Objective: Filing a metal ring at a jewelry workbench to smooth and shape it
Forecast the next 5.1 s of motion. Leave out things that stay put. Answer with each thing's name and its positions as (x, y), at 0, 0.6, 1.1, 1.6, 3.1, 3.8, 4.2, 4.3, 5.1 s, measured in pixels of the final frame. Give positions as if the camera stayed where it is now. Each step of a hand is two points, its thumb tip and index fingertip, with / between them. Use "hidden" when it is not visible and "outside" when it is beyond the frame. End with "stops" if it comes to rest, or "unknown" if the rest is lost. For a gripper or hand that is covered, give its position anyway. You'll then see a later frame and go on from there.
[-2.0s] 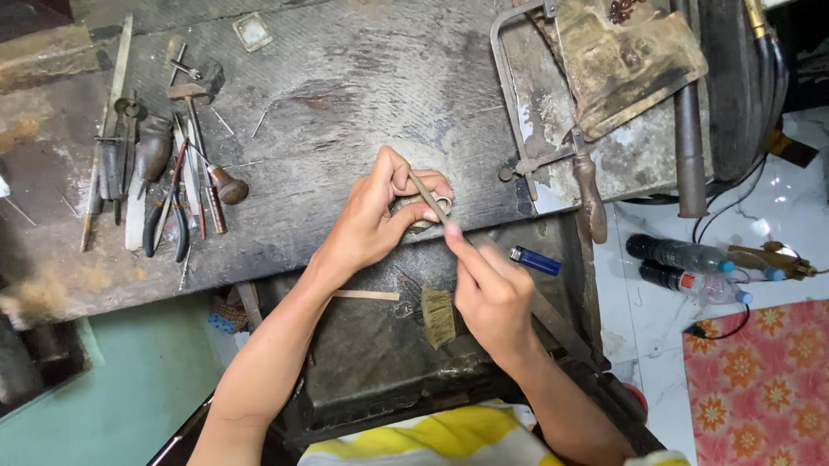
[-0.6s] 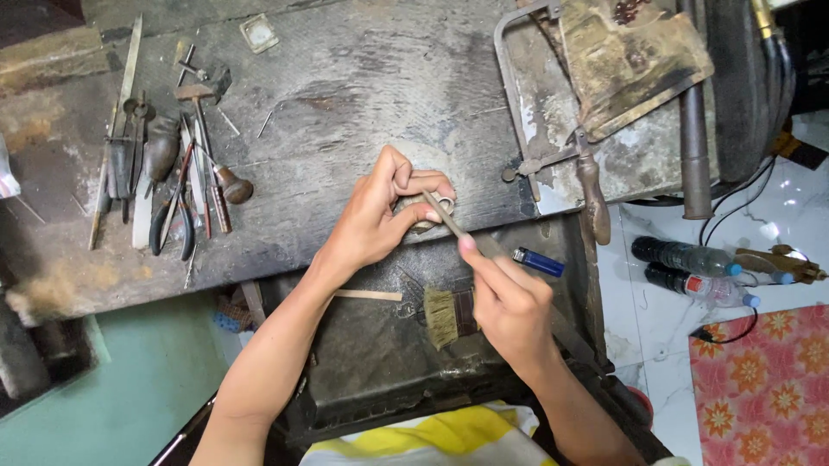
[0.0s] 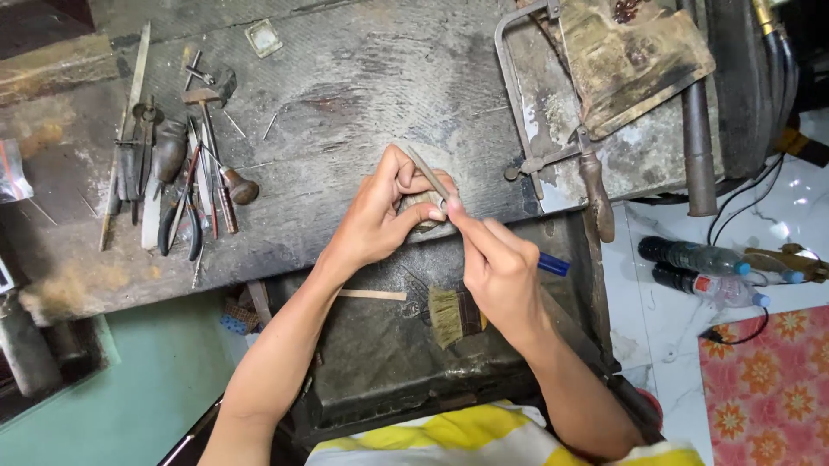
small file with red handle: (451, 202) (463, 216) (459, 215) (446, 201) (471, 238) (452, 214) (448, 211) (449, 210) (474, 249)
right hand: (468, 225)/(447, 215) (476, 242)/(456, 224) (471, 240)/(449, 224) (463, 232)/(444, 217) (485, 261)/(465, 248) (473, 239)/(449, 224) (468, 235)/(445, 226) (467, 234)/(444, 225) (483, 271)/(465, 258)

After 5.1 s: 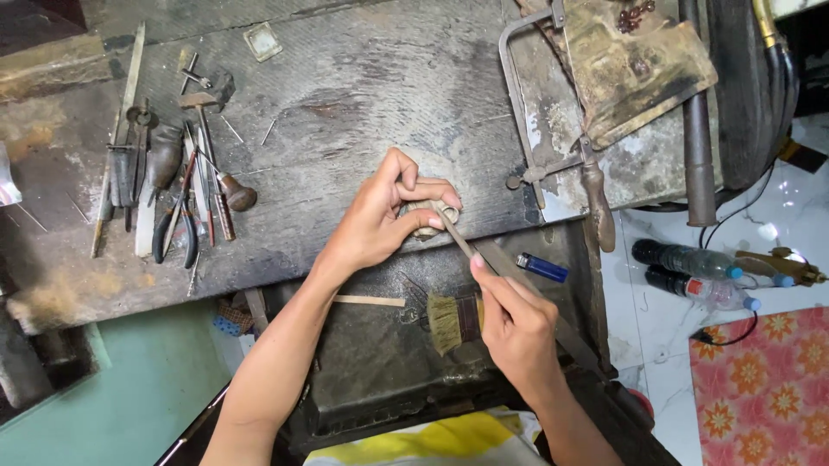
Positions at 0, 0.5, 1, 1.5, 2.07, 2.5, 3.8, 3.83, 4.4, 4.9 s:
small file with red handle: (475, 259) (475, 254) (472, 244) (466, 236) (457, 215) (457, 216) (462, 222) (459, 215) (463, 222) (469, 234)
right hand: (484, 281)/(465, 267) (489, 278)/(469, 265) (483, 267)/(465, 256) (481, 260)/(459, 248) (479, 246)/(455, 236) (476, 243)/(454, 234) (476, 247)/(456, 237) (475, 245)/(454, 234) (479, 245)/(457, 234) (481, 254)/(460, 245)

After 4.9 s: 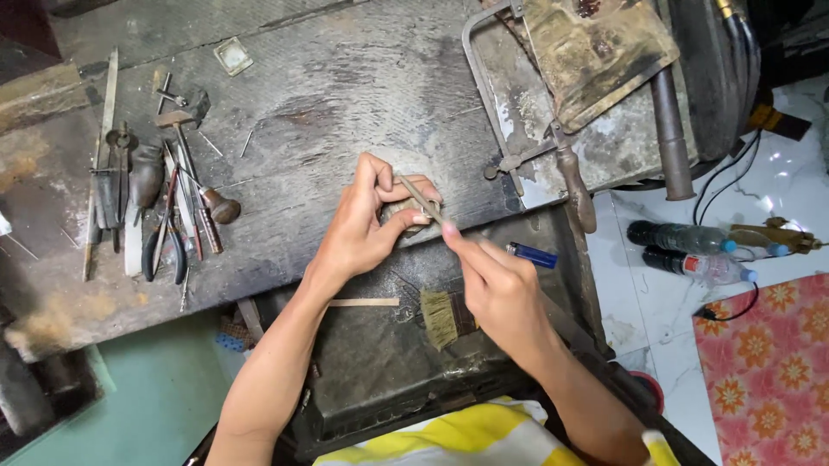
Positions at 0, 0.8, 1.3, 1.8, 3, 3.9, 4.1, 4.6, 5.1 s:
small file with red handle: (447, 227) (431, 208) (434, 207) (441, 213) (465, 241) (457, 246) (443, 224) (438, 223) (436, 221)
right hand: (461, 245)/(439, 238) (450, 233)/(428, 223) (451, 234)/(431, 224) (457, 240)/(436, 222) (478, 264)/(459, 252) (468, 270)/(451, 260) (459, 246)/(438, 238) (460, 247)/(435, 235) (457, 245)/(432, 233)

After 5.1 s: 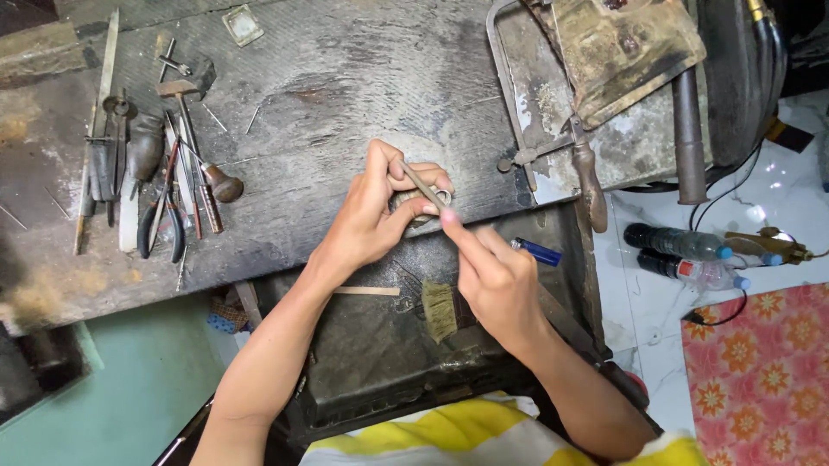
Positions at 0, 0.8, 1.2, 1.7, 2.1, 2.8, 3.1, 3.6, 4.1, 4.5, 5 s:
small file with red handle: (446, 212) (480, 251) (464, 234) (464, 233) (461, 221) (469, 231) (464, 232) (473, 241) (479, 237) (450, 203) (460, 212)
right hand: (466, 237)/(441, 224) (502, 272)/(476, 258) (488, 256)/(460, 240) (482, 258)/(455, 240) (476, 246)/(453, 235) (481, 251)/(460, 242) (476, 250)/(457, 240) (482, 261)/(465, 254) (487, 255)/(470, 250) (468, 225)/(443, 217) (474, 233)/(450, 222)

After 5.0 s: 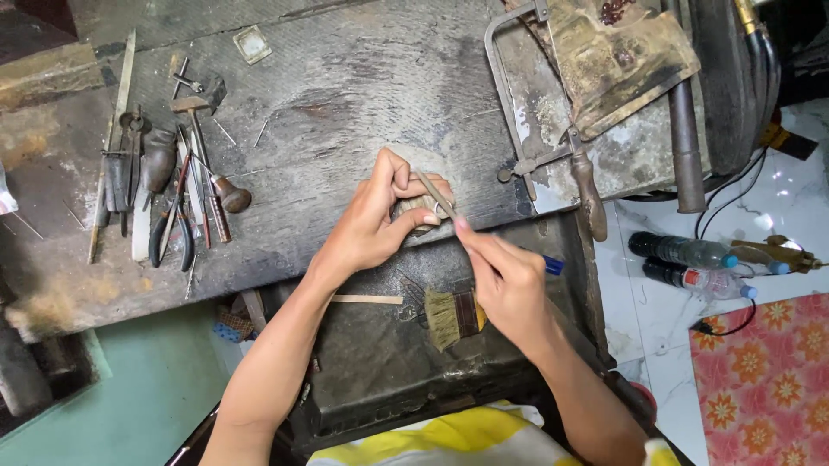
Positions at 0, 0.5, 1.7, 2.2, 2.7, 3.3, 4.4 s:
small file with red handle: (459, 221) (453, 232) (474, 256) (441, 215) (445, 217) (465, 244) (477, 249)
right hand: (472, 242)/(449, 230) (471, 252)/(446, 239) (494, 276)/(470, 265) (462, 240)/(435, 224) (469, 243)/(443, 231) (484, 269)/(462, 255) (487, 266)/(471, 261)

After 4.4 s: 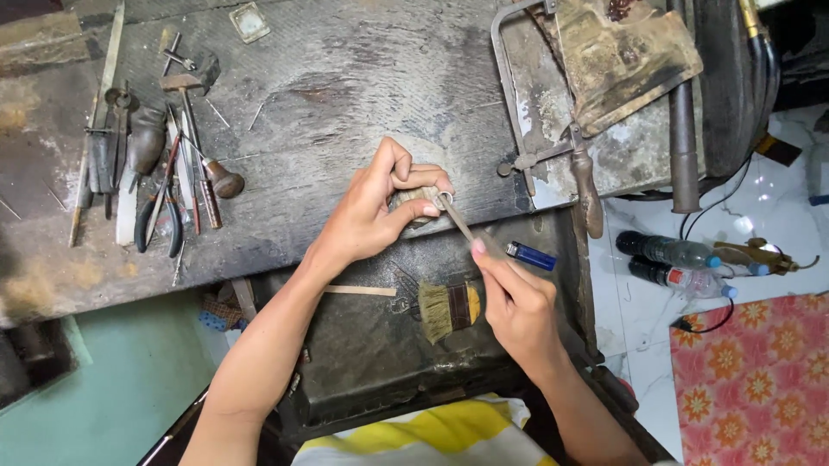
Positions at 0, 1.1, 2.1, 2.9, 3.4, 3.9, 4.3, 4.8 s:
silver metal ring: (442, 201) (438, 203) (441, 248) (429, 308) stops
small file with red handle: (475, 243) (445, 200) (481, 190) stops
flat bristle brush with yellow stub handle: (449, 308) (449, 308) (449, 308) (449, 308) (451, 321) (457, 319) (459, 318) (478, 302)
left hand: (436, 208)/(405, 183) (436, 208)/(407, 183) (441, 258)/(447, 241) (436, 322)/(428, 315) (438, 317)/(440, 314) (442, 318)/(435, 316) (441, 316)/(429, 313) (444, 323)/(425, 320)
right hand: (483, 261)/(467, 256) (461, 225)/(441, 217) (491, 220)/(496, 193) (449, 332)/(471, 289) (444, 335)/(467, 307) (456, 329)/(472, 314) (459, 324)/(474, 310) (487, 306)/(501, 291)

